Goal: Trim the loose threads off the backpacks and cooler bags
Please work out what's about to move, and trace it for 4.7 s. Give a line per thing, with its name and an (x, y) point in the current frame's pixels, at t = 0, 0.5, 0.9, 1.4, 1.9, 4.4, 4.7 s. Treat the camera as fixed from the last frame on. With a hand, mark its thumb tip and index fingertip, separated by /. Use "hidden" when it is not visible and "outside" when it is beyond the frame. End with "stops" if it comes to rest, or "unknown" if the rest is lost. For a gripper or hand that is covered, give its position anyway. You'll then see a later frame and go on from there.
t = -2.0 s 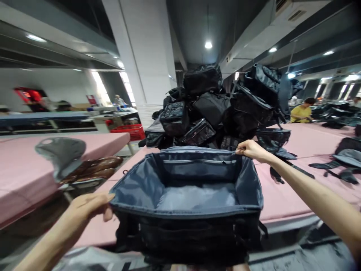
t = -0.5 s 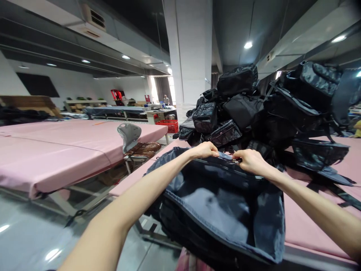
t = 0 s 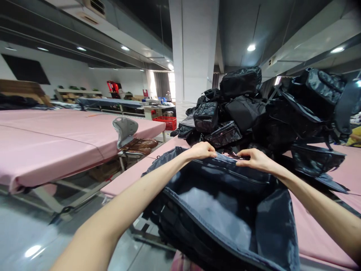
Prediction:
black camouflage backpack with gray lining: (223, 211) (223, 209) (223, 209) (224, 210) (225, 210) (239, 181) (242, 191)
small black thread snips: (239, 157) (230, 155) (228, 155) (237, 155) (239, 159) (267, 150) (269, 165)
left hand: (216, 156)/(213, 158) (216, 155)/(211, 158) (216, 155)/(213, 158) (226, 161)/(223, 159) (226, 161)/(225, 162) (195, 240)/(195, 251) (214, 155)/(215, 150)
right hand: (236, 163)/(236, 160) (237, 158)/(235, 158) (231, 157)/(230, 154) (240, 156)/(238, 153) (243, 159)/(242, 160) (261, 152)/(262, 146) (261, 169)/(259, 170)

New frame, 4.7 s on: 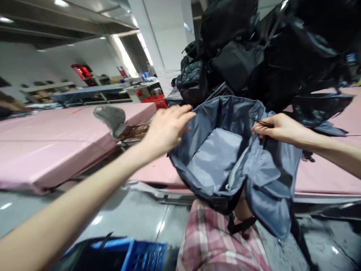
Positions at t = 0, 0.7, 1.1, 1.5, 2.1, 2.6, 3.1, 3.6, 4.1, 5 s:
black camouflage backpack with gray lining: (234, 158) (233, 163) (227, 156) (226, 154) (227, 154) (228, 155) stops
small black thread snips: (264, 124) (263, 121) (252, 125) (230, 120) (224, 124) (224, 125) (223, 126) (221, 126) (231, 126) (234, 129)
left hand: (191, 126)/(195, 119) (168, 134)/(171, 136) (207, 126)/(209, 128) (209, 126)/(209, 131) (209, 128)/(209, 134) (210, 129)/(209, 135) (209, 128)/(208, 135) (210, 129)/(209, 136) (211, 130)/(212, 134) (213, 131)/(214, 135)
right hand: (254, 131)/(253, 132) (257, 126)/(257, 127) (246, 130)/(250, 133) (230, 122)/(229, 118) (226, 125)/(225, 122) (229, 124)/(228, 122) (228, 123)/(227, 123) (224, 124)/(224, 124) (235, 124)/(235, 125) (238, 129)/(237, 125)

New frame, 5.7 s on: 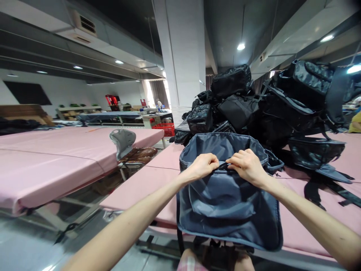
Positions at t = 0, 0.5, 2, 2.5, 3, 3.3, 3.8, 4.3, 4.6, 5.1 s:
small black thread snips: (226, 164) (230, 163) (229, 166) (228, 167) (229, 166) (229, 166) (227, 166) (225, 166) (237, 163) (234, 167)
left hand: (217, 164)/(218, 168) (217, 155)/(217, 167) (209, 166)/(207, 170) (210, 166)/(208, 170) (210, 167)/(208, 171) (210, 167)/(208, 171) (209, 166)/(209, 171) (210, 166)/(210, 171) (217, 168)/(216, 166) (224, 170)/(222, 173)
right hand: (228, 165)/(227, 164) (234, 163)/(233, 162) (237, 166)/(233, 162) (233, 166)/(230, 166) (235, 163)/(232, 163) (236, 164)/(232, 165) (232, 165)/(230, 164) (229, 166)/(228, 166) (240, 163)/(239, 162) (240, 167)/(237, 165)

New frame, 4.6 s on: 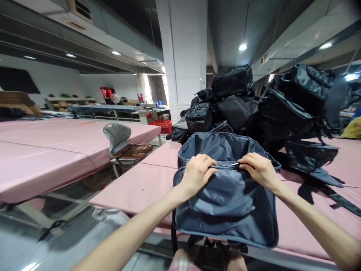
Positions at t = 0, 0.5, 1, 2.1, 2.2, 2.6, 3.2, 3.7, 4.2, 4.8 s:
small black thread snips: (237, 164) (234, 168) (236, 168) (231, 169) (232, 170) (232, 170) (232, 170) (233, 169) (229, 169) (220, 169)
left hand: (216, 168)/(215, 166) (224, 171)/(222, 173) (219, 166)/(220, 165) (218, 167)/(216, 172) (218, 167)/(216, 172) (219, 167)/(216, 172) (219, 167)/(217, 173) (203, 165)/(205, 168) stops
right hand: (241, 164)/(239, 164) (241, 168)/(237, 166) (244, 170)/(241, 168) (237, 170)/(236, 169) (237, 170)/(235, 169) (238, 169)/(236, 170) (237, 169)/(235, 170) (241, 169)/(238, 168) (236, 169)/(233, 169) (226, 169)/(222, 168)

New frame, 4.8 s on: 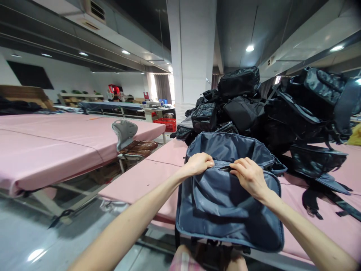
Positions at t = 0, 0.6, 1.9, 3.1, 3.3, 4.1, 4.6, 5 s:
black camouflage backpack with gray lining: (230, 192) (229, 192) (227, 200) (229, 186) (229, 182) (232, 202) (229, 200) (233, 199)
small black thread snips: (227, 169) (226, 168) (233, 172) (243, 179) (244, 180) (241, 223) (242, 233) (248, 216)
left hand: (211, 164)/(212, 168) (212, 165)/(213, 168) (202, 168)/(203, 171) (204, 171)/(206, 171) (212, 172)/(207, 172) (219, 188)/(219, 197) (214, 195)/(218, 205) (185, 183)/(191, 187)
right hand: (233, 169)/(230, 168) (229, 167)/(227, 169) (229, 175)/(230, 162) unknown

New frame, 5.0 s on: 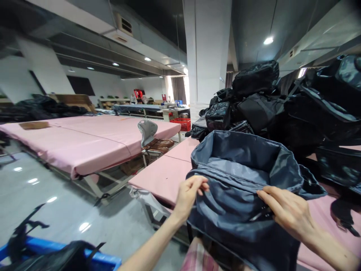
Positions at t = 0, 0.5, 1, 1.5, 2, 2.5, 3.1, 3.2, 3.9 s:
black camouflage backpack with gray lining: (247, 196) (254, 186) (251, 166) (240, 169) (237, 170) (231, 171) (234, 171) (240, 177) (239, 186)
small black thread snips: (263, 214) (281, 174) (297, 140) (260, 126) (248, 128) (197, 164) (228, 216) (232, 218) (357, 182)
left hand: (201, 178)/(206, 181) (208, 184)/(217, 181) (210, 126)/(213, 132) (204, 130)/(209, 132) (201, 130)/(206, 130) (202, 130)/(209, 134) (203, 134)/(205, 137) (206, 135)/(207, 136) (240, 165)/(245, 164)

